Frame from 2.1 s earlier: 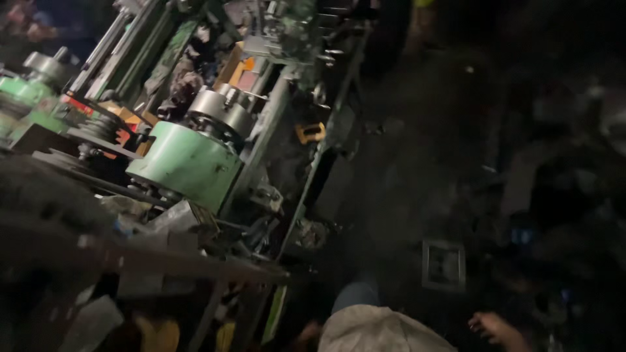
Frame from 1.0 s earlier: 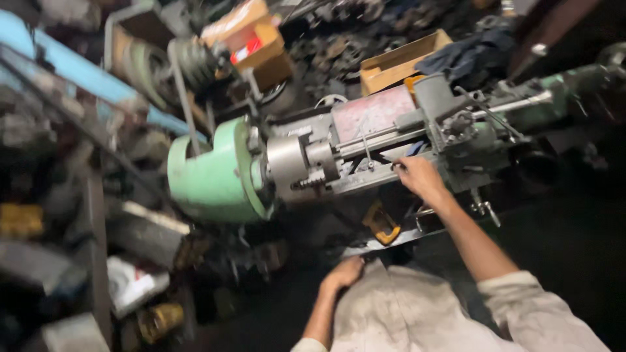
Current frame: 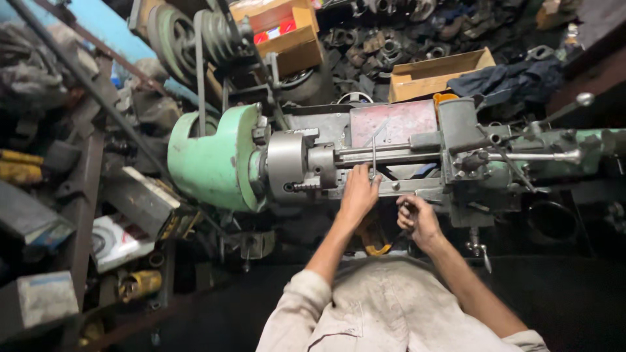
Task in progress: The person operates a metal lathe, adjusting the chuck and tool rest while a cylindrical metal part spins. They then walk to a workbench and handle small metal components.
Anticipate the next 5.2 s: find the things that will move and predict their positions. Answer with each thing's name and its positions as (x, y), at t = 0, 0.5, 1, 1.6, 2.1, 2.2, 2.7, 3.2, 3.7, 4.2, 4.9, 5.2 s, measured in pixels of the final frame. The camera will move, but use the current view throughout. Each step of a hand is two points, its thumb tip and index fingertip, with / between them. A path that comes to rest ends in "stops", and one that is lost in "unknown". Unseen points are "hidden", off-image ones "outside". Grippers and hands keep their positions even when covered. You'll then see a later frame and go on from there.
steel T-handle chuck key: (374, 162) (370, 151) (360, 187) (324, 175) (326, 170) (323, 169) (312, 158) (315, 164) (314, 164) (313, 165) (312, 165) (315, 160)
small metal pin workpiece: (406, 205) (397, 196) (363, 158) (377, 166) (363, 164) (360, 163) (346, 161) stops
left hand: (380, 176)/(371, 167) (376, 167)/(368, 163) (366, 197)/(362, 187) (302, 178)/(319, 164) (310, 182)/(317, 165) (308, 177)/(316, 160) (325, 177)/(314, 167) (320, 178)/(310, 172) (302, 162)/(288, 158) (305, 154)/(297, 150) (322, 183)/(308, 177) (280, 152)/(277, 134)
right hand: (409, 194)/(398, 201) (400, 204)/(394, 195) (371, 153)/(364, 155) (379, 167)/(376, 162) (360, 170)/(359, 165) (359, 171)/(360, 164) (351, 166)/(350, 159) stops

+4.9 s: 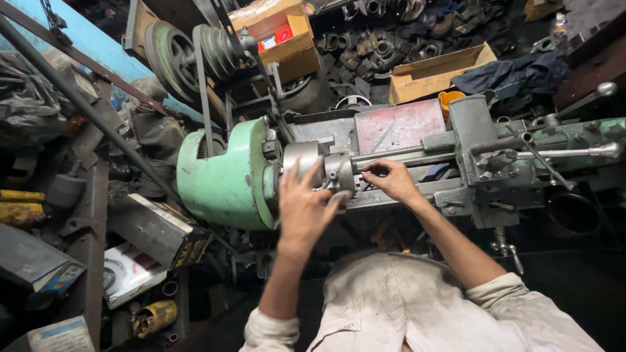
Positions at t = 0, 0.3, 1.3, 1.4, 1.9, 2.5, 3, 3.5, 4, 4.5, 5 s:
steel T-handle chuck key: (332, 178) (333, 173) (341, 172) (340, 173) (339, 178) (313, 158) (338, 188) (336, 198) (326, 253) (374, 217) (416, 190)
small metal switch lever: (265, 279) (265, 279) (265, 279) (265, 279) (265, 279) (265, 279) (265, 279) (265, 279) (268, 272) (271, 263) hidden
left hand: (346, 197)/(331, 191) (298, 167)/(294, 149) (338, 186)/(345, 167) (338, 185)/(344, 167) (334, 204)/(336, 201) (312, 162)/(312, 146) (358, 178)/(355, 164) (325, 194)/(322, 193) (285, 259)/(255, 252) (282, 248)/(269, 245) (292, 175)/(289, 166)
right hand: (365, 176)/(364, 170) (365, 175)/(365, 169) (366, 177)/(366, 170) (366, 178)/(366, 171) (365, 177)/(364, 169) (318, 164)/(315, 155) (332, 217)/(330, 201) (338, 216)/(331, 197) (340, 261)/(331, 245) (376, 228)/(371, 218) (415, 202)/(416, 190)

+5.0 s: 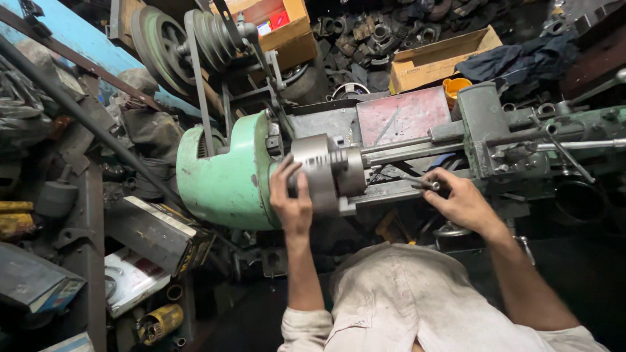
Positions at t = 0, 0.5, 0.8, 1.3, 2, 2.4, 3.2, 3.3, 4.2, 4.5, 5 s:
steel T-handle chuck key: (428, 185) (423, 169) (425, 167) (423, 183) (436, 176) (435, 174) (425, 185) (428, 190) (402, 136) (391, 160) (389, 159)
small metal switch lever: hidden hidden hidden (275, 281) (279, 263) (273, 266) hidden hidden (275, 283) (274, 275) (275, 272)
left hand: (301, 175)/(298, 165) (314, 143)/(307, 130) (320, 136)/(293, 134) (298, 195)/(289, 209) (291, 243)/(259, 242) (291, 248)/(271, 244) (312, 118)/(309, 129) (308, 116)/(307, 123) (304, 223)/(296, 220) (290, 259)/(258, 252) (290, 261)/(260, 255)
right hand: (428, 197)/(428, 185) (418, 178)/(425, 174) (418, 174)/(423, 173) (414, 190)/(419, 188) (428, 184)/(431, 180) (428, 183)/(431, 178) (422, 195)/(421, 190) (424, 195)/(422, 189) (397, 149)/(399, 140) (389, 171)/(388, 161) (388, 169)/(387, 159)

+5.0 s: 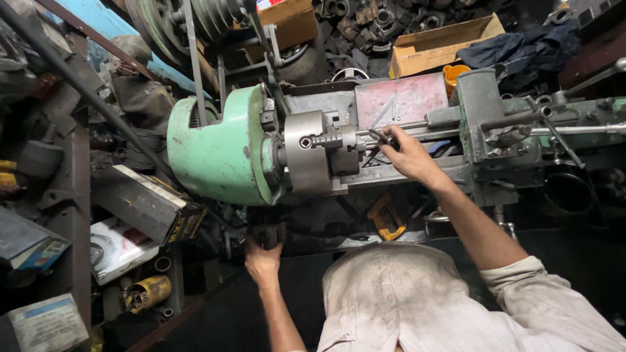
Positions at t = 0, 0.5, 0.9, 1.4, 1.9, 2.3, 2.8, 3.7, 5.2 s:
steel T-handle chuck key: (383, 139) (409, 132) (410, 141) (396, 141) (387, 138) (383, 147) (407, 142) (407, 147) (398, 140)
left hand: (280, 239)/(250, 232) (278, 238)/(251, 236) (299, 207)/(292, 199) (308, 193)/(308, 181) (301, 196)/(288, 189) (281, 242)/(246, 233) (279, 243)/(249, 238) (304, 200)/(299, 191) (278, 241)/(248, 236)
right hand: (381, 149)/(382, 139) (405, 142)/(405, 133) (407, 151)/(408, 142) (393, 151)/(394, 143) (386, 145)/(387, 136) (381, 154)/(382, 143) (403, 152)/(406, 145) (404, 156)/(406, 149) (396, 148)/(397, 138)

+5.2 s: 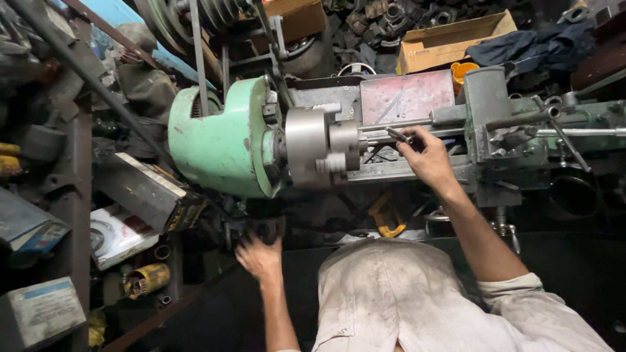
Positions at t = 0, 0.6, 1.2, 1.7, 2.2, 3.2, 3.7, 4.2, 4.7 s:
steel T-handle chuck key: (401, 137) (416, 137) (397, 133) (388, 134) (406, 127) (414, 133) (404, 134) (400, 115) (389, 129)
left hand: (277, 234)/(248, 228) (291, 195)/(285, 188) (299, 196)/(292, 187) (279, 237)/(245, 223) (278, 231)/(247, 226) (293, 183)/(284, 173) (298, 179)/(292, 184) (304, 222)/(298, 214) (281, 230)/(250, 221)
right hand: (399, 145)/(401, 134) (413, 145)/(414, 136) (398, 140)/(398, 129) (386, 143)/(386, 133) (403, 138)/(405, 128) (410, 143)/(413, 133) (402, 145)/(405, 137) (396, 125)/(398, 115) (386, 137)/(386, 128)

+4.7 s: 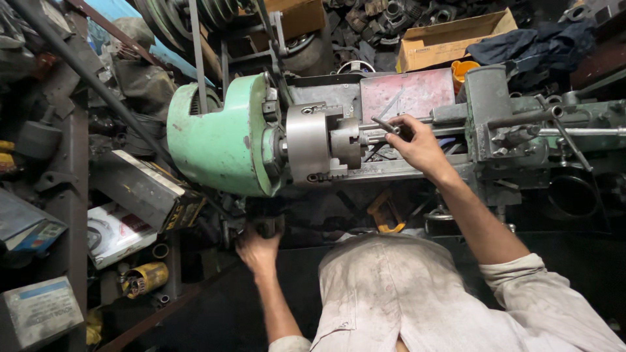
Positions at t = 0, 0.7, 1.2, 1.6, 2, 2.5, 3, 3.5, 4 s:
steel T-handle chuck key: (389, 128) (408, 128) (413, 130) (413, 135) (411, 139) (398, 133) (379, 133) (386, 130) (404, 128)
left hand: (281, 230)/(249, 221) (292, 209)/(285, 203) (293, 193)/(289, 187) (295, 176)/(287, 163) (295, 154)/(282, 151) (303, 215)/(299, 209) (279, 232)/(254, 222) (281, 223)/(249, 220) (284, 218)/(276, 212)
right hand: (386, 137)/(387, 127) (405, 137)/(407, 127) (410, 141)/(412, 132) (409, 143)/(411, 134) (408, 148)/(410, 139) (396, 144)/(397, 135) (383, 141)/(382, 131) (387, 139)/(387, 129) (403, 139)/(406, 129)

